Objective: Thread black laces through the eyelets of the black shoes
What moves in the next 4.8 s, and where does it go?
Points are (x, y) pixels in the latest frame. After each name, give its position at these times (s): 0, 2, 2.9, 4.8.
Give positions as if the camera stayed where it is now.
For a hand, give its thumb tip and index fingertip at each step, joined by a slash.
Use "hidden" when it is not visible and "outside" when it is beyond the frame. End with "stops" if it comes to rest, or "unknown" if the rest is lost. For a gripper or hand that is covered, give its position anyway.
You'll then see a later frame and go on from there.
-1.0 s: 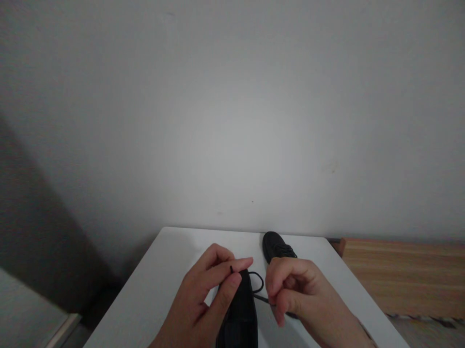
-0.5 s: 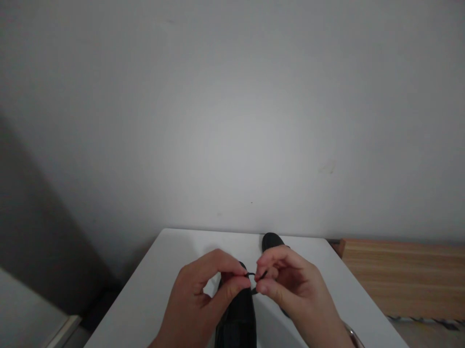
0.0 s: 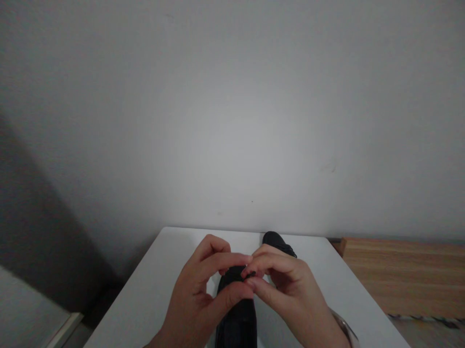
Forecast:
black shoelace: (248, 277) (263, 250) (251, 252) (255, 279)
black leather shoe: (237, 315) (237, 315) (237, 315) (239, 287)
right hand: (241, 278)/(241, 281) (274, 232)/(276, 231) (266, 219)/(271, 217) (265, 291)/(259, 291)

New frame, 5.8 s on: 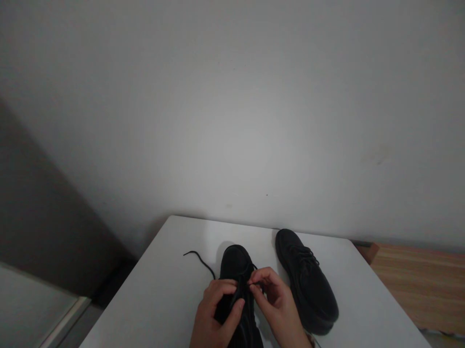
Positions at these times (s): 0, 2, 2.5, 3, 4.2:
black shoelace: (248, 276) hidden hidden (246, 279) (240, 280)
black leather shoe: (239, 296) (246, 295) (250, 301) (247, 303) (246, 299)
left hand: (239, 300)/(240, 296) (265, 336)/(271, 317) (245, 313)/(255, 306) (194, 266)/(196, 272) (227, 291)/(230, 293)

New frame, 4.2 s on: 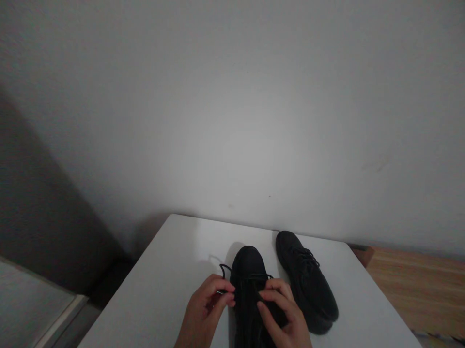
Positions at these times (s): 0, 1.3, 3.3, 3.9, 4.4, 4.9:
black shoelace: (246, 280) (260, 284) hidden (266, 300) stops
black leather shoe: (250, 299) (264, 302) (259, 305) stops
left hand: (233, 291)/(235, 293) (257, 300)/(263, 304) (245, 307)/(239, 273) (247, 304)/(256, 305) (243, 307)/(252, 305) (242, 305)/(249, 305)
right hand: (262, 302)/(258, 299) (283, 316)/(276, 313) unknown

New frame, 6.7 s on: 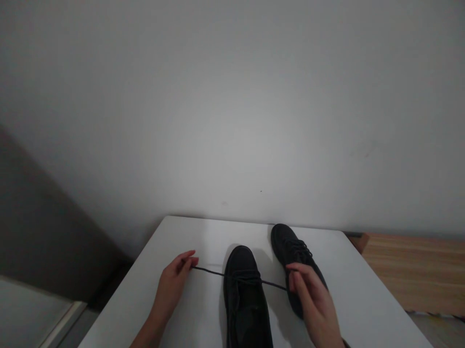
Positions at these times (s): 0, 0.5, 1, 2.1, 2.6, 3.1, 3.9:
black shoelace: (244, 277) (256, 281) (259, 280) (245, 284) (246, 278) (243, 278) (239, 279)
left hand: (195, 257)/(194, 252) (254, 295)/(263, 295) (254, 295)/(261, 295) (239, 337)/(240, 340) (191, 285)/(197, 282) (205, 285)/(205, 290) (237, 288)/(235, 289)
right hand: (292, 273)/(287, 268) (275, 289)/(272, 290) (269, 289)/(264, 292) (271, 310)/(262, 310) unknown

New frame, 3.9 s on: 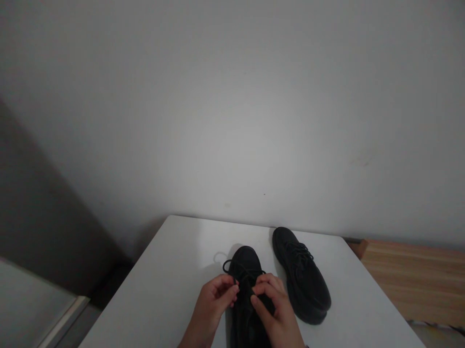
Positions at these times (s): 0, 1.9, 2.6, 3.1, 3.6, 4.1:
black shoelace: (243, 278) (256, 300) (255, 293) (256, 293) (258, 292) (260, 297)
left hand: (241, 287)/(240, 288) (247, 314)/(258, 305) (238, 300)/(244, 304) (250, 300)/(256, 297) (254, 293)/(261, 287) (261, 300)/(273, 292)

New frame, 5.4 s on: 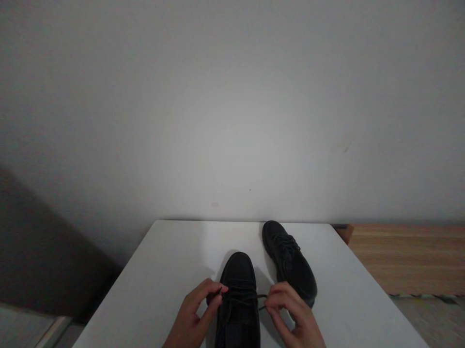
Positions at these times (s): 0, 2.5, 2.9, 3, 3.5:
left hand: (221, 297)/(226, 294) (222, 309)/(222, 315) (222, 297)/(218, 300) (221, 298)/(216, 302) (215, 302)/(212, 306)
right hand: (270, 306)/(266, 312) (272, 316)/(270, 303) (253, 322)/(243, 325) (255, 322)/(244, 326) (256, 319)/(247, 321)

